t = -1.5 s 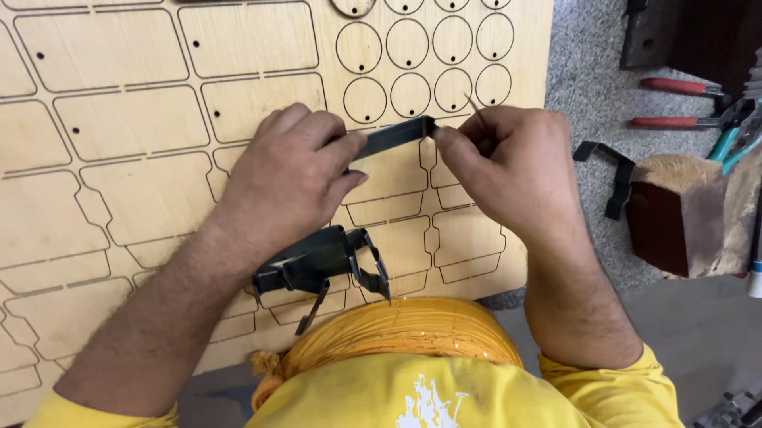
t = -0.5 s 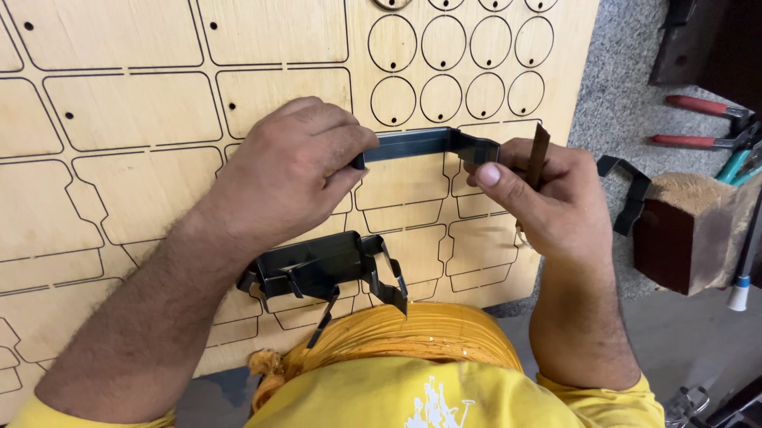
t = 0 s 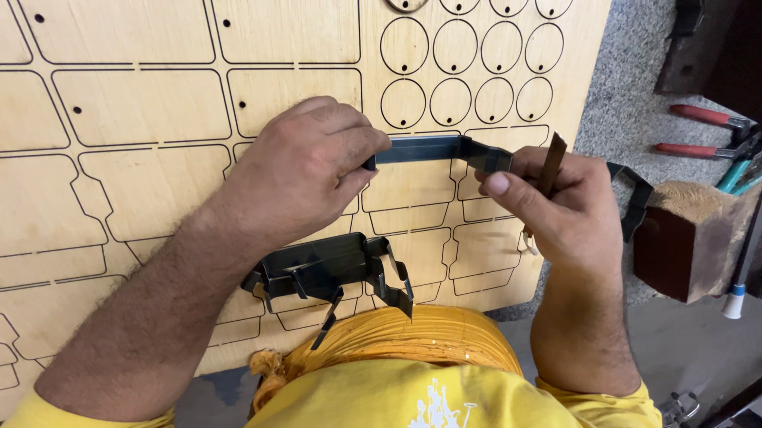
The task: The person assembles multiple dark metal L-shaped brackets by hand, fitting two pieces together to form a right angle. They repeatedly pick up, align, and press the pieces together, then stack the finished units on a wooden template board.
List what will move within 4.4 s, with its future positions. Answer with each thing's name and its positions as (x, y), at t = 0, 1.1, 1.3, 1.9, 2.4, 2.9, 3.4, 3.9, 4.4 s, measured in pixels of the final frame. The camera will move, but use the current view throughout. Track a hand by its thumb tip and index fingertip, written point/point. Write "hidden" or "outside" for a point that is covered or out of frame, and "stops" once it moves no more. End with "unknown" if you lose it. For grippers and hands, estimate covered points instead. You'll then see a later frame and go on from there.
bent dark steel strip: (431, 147) (436, 142) (436, 142) (435, 140) (437, 138) (439, 140) (436, 135) (406, 169) (213, 200)
thin brown scribing blade: (549, 174) (547, 163) (546, 164) (473, 153) (418, 145) (414, 142) (415, 161) (547, 230) hidden
left hand: (378, 173)/(383, 143) (356, 176)/(389, 145) (358, 174)/(388, 143) (367, 171)/(388, 141) (371, 173)/(390, 145) (372, 175)/(387, 147) (380, 164)/(387, 150) (358, 211)/(366, 192) (167, 299)/(202, 270)
right hand: (495, 181)/(489, 181) (492, 174)/(496, 184) (491, 172)/(495, 184) (541, 187)/(547, 157) (454, 193)/(427, 143) (450, 196)/(421, 136) (460, 217)/(427, 151) (541, 244)/(549, 213) (677, 23)/(714, 21)

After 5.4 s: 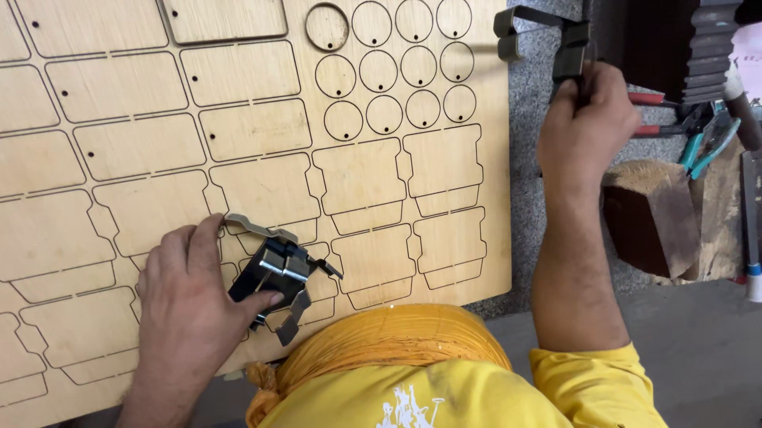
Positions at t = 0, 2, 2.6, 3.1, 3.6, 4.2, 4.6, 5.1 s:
bent dark steel strip: (238, 222) (65, 207) (57, 212) stops
stack of bent steel strips: (274, 279) (64, 258) (52, 260) stops
thin brown scribing blade: hidden (436, 206) (465, 149) (456, 171) (452, 167) (449, 164) stops
bent dark steel strip: (545, 19) (388, 156) (375, 163) stops
bent dark steel strip: (550, 21) (430, 68) stops
left hand: (273, 302)/(215, 219) (235, 240)/(168, 181) (337, 186)/(332, 142) (323, 188)/(320, 158) stops
right hand: (573, 90)/(578, 78) (423, 195)/(429, 193) (419, 146)/(426, 156) (421, 178)/(415, 171) (409, 174)/(413, 172) stops

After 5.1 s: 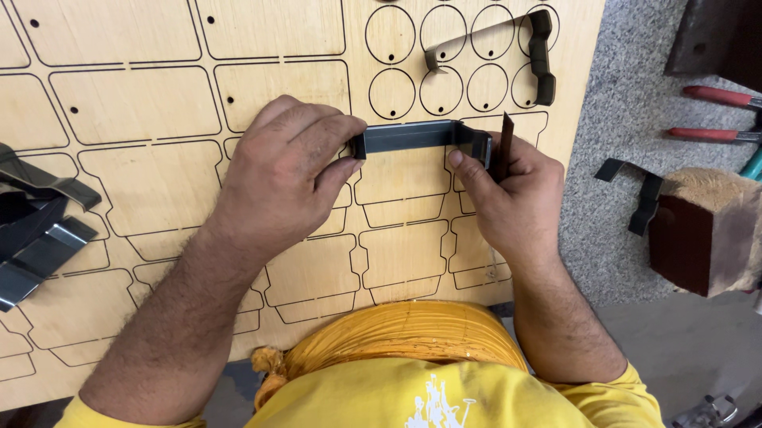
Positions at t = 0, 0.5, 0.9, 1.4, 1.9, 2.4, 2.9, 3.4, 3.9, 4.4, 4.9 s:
thin brown scribing blade: (505, 149) (508, 149) (557, 166) (417, 176) (407, 140) (443, 173) (442, 174) (455, 205) (469, 237) (571, 132) (536, 201)
bent dark steel strip: (420, 134) (422, 135) (420, 133) (426, 136) (425, 134) (426, 135) (429, 135) (431, 132) (399, 165) (164, 222) (152, 225)
bent dark steel strip: (505, 23) (505, 23) (505, 23) (505, 23) (505, 23) (505, 23) (505, 23) (505, 23) (505, 23) (511, 25) (437, 185)
left hand: (357, 163)/(360, 127) (361, 167)/(361, 124) (382, 182)/(375, 117) (384, 156)/(383, 137) (378, 153)/(383, 134) (377, 155)/(383, 136) (376, 156)/(384, 135) (377, 150)/(385, 131) (351, 183)/(343, 161) (143, 259)/(149, 255) (384, 213)/(381, 153)
right hand: (457, 155)/(463, 153) (457, 159)/(464, 156) (536, 191)/(537, 167) (444, 212)/(422, 175) (437, 191)/(412, 140) (436, 189)/(408, 135) (436, 188)/(409, 132) (446, 203)/(413, 138) (467, 246)/(470, 208) (536, 102)/(570, 79) (510, 169)/(519, 168)

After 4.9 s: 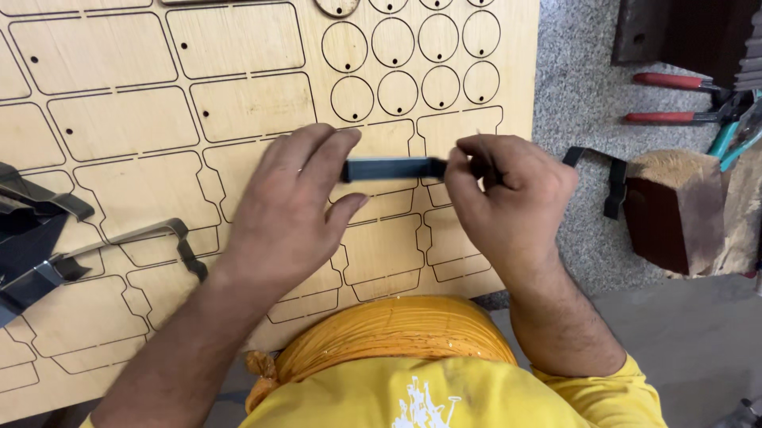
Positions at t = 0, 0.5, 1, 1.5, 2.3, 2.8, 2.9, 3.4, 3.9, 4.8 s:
thin brown scribing blade: (488, 174) (489, 136) (485, 133) (487, 134) (483, 134) (481, 134) (482, 133) (482, 134) (485, 136) (371, 142)
bent dark steel strip: (399, 168) (377, 141) (372, 126) (374, 128) (375, 124) (379, 125) (380, 125) (381, 125) (381, 127) (386, 130)
left hand: (354, 197)/(344, 140) (339, 163)/(331, 136) (337, 161)/(328, 127) (337, 154)/(329, 128) (346, 158)/(327, 107) (351, 148)/(346, 127) (351, 148)/(346, 125) (348, 147)/(346, 126) (341, 151)/(348, 129) (346, 151)/(350, 131)
right hand: (462, 147)/(470, 146) (441, 152)/(448, 129) (448, 151)/(444, 144) (451, 153)/(450, 149) (445, 149)/(443, 149) (446, 148)/(441, 148) (446, 148)/(441, 148) (446, 148)/(441, 149) (448, 150)/(445, 151) (405, 180)/(377, 139)

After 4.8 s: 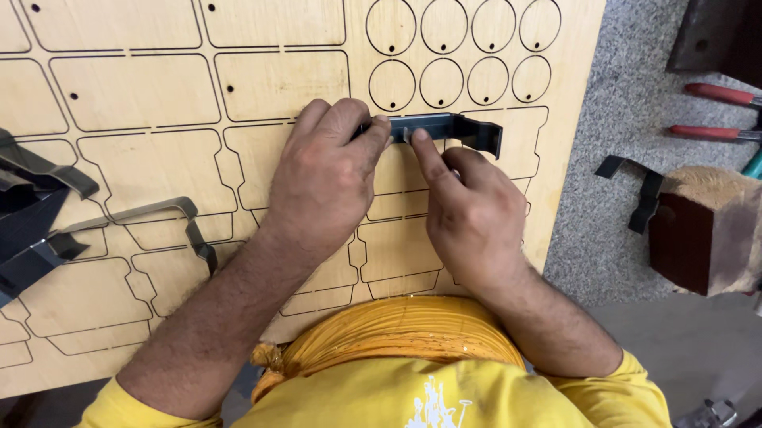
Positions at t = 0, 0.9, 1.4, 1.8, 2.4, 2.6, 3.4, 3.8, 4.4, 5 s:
thin brown scribing blade: (408, 136) (407, 125) (510, 149) (594, 169) hidden hidden hidden hidden (548, 191) (553, 160)
bent dark steel strip: (431, 126) (435, 122) (430, 130) (327, 122) (197, 180) stops
bent dark steel strip: hidden hidden hidden hidden outside outside (519, 59) (508, 65) (445, 151) (422, 148)
bent dark steel strip: hidden hidden hidden hidden hidden outside (522, 55) (525, 47) stops
left hand: (381, 143)/(388, 122) (373, 146)/(388, 122) (378, 144)/(386, 125) (301, 213)/(300, 176) (231, 249)/(216, 234) (343, 251)/(337, 233) (385, 244)/(386, 220) (389, 217)/(387, 187) (398, 208)/(392, 142) (365, 176)/(364, 136)
right hand: (440, 179)/(417, 134) (444, 183)/(418, 119) (446, 219)/(400, 175) (560, 166)/(575, 133) outside (702, 7)/(701, 15) (554, 94)/(577, 84) (546, 96)/(573, 85) (494, 180)/(502, 168) (502, 164)/(495, 151)

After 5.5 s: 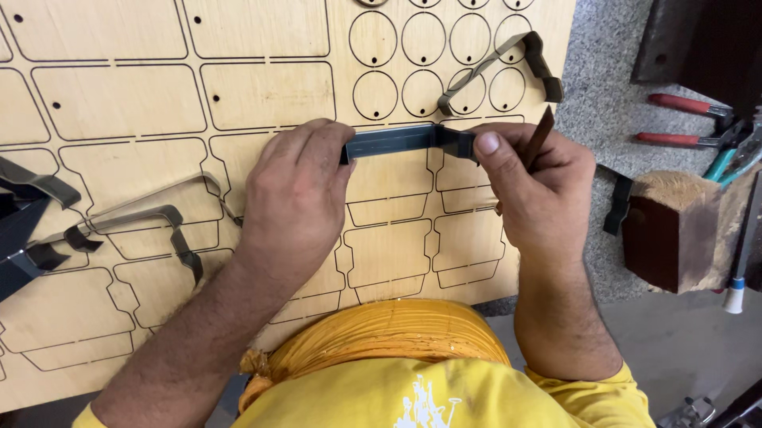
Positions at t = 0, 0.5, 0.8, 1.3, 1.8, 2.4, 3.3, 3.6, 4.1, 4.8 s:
thin brown scribing blade: (535, 144) (538, 142) (537, 142) (539, 140) (536, 139) (536, 140) (424, 145) (390, 146) (425, 169) (420, 155)
left hand: (350, 164)/(349, 131) (353, 157)/(354, 122) (353, 156)/(354, 126) (360, 169)/(346, 113) (356, 160)/(347, 120) (358, 158)/(353, 122) (344, 173)/(371, 129) stops
right hand: (490, 140)/(481, 135) (492, 137)/(481, 133) (490, 137)/(481, 130) (492, 136)/(482, 130) (487, 137)/(481, 130) (489, 136)/(480, 131) (506, 203)/(508, 166) (423, 195)/(395, 144) (423, 189)/(392, 132) (427, 188)/(395, 128)

